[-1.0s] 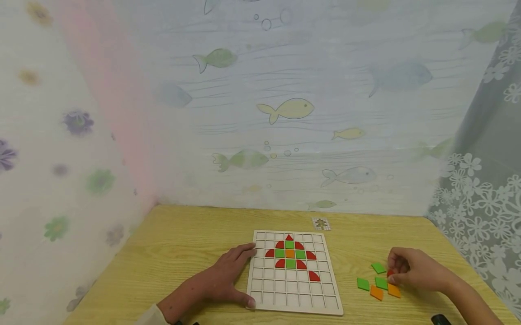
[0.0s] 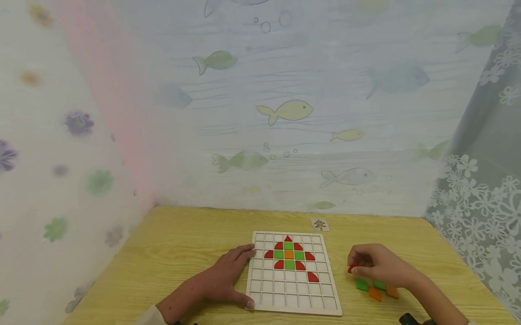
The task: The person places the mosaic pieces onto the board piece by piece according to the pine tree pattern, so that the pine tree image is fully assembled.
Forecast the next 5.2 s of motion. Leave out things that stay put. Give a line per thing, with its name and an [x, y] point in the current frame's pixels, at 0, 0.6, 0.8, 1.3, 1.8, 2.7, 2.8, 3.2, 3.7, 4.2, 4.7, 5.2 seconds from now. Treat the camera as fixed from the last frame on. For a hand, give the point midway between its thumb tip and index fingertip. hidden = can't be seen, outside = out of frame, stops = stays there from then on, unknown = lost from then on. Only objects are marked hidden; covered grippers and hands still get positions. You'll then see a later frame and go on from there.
red quarter-circle mosaic piece: [352, 269] [320, 265] [310, 265] [279, 265] [268, 271] stops
right hand: [348, 269] [317, 266] [306, 265] [277, 266] [266, 269] [265, 273] [265, 273] [267, 270] [289, 264] [316, 265] [340, 270] [353, 278]

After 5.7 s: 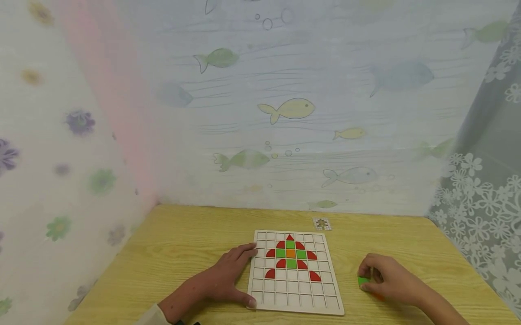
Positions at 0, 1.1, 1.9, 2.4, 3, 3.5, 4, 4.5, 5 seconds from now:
green square mosaic piece: [364, 283] [360, 283] [334, 273] [308, 269] [287, 269] [281, 273] stops
right hand: [356, 281] [354, 278] [328, 267] [305, 265] [282, 264] [276, 268] [276, 269] [279, 268] [297, 265]

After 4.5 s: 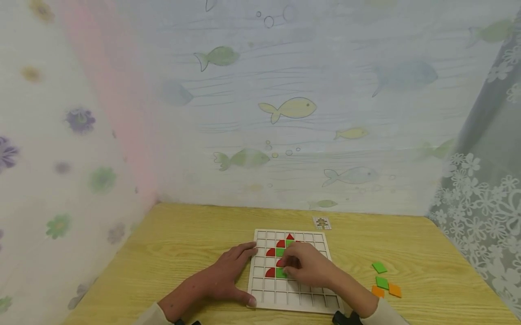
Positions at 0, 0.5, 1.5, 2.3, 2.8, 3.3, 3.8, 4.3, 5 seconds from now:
green square mosaic piece: [379, 267] [379, 267] hidden [379, 266] [379, 268] [379, 267] [378, 266] [355, 264] [315, 260]
right hand: [280, 268] [297, 265] [355, 260] [373, 265] [374, 268] [372, 268] [371, 265] [351, 259] [312, 255]

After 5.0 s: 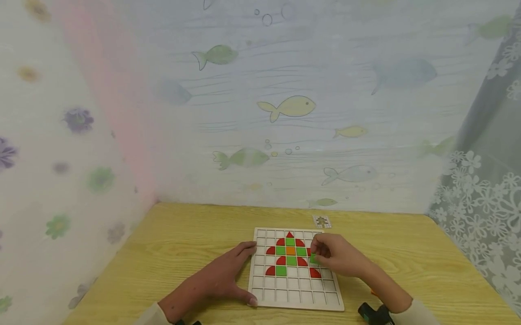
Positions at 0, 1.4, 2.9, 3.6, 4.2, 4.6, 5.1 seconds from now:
green square mosaic piece: [314, 260] [303, 270] stops
orange square mosaic piece: [374, 293] [374, 293] [374, 293] [376, 288] [369, 284] [353, 280] [327, 270]
right hand: [311, 255] [299, 270] [351, 267] [368, 285] [363, 282] [348, 275] [322, 267]

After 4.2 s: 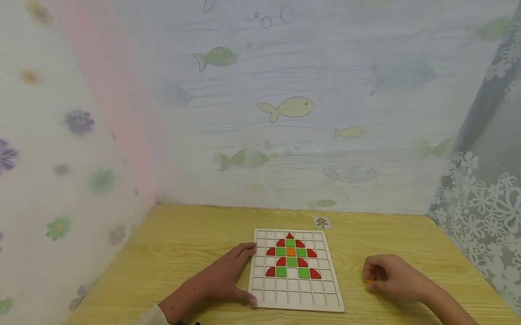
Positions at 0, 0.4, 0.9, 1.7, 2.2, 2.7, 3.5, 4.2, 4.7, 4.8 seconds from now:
orange square mosaic piece: [369, 285] [353, 281] [327, 271] [296, 266] [292, 272] stops
right hand: [363, 283] [348, 276] [322, 268] [293, 264] [289, 269] [289, 268] [310, 265] [354, 265] [367, 273] [369, 275]

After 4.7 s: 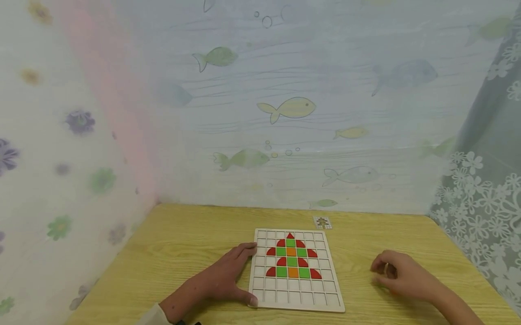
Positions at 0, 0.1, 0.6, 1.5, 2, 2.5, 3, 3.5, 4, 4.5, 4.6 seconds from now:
green square mosaic piece: [384, 281] [384, 281] [381, 281] [361, 275] [335, 272] [312, 276] [297, 285] stops
right hand: [369, 274] [371, 276] [373, 279] [354, 272] [330, 270] [308, 274] [293, 280] [290, 282] [292, 281] [304, 278] [308, 277]

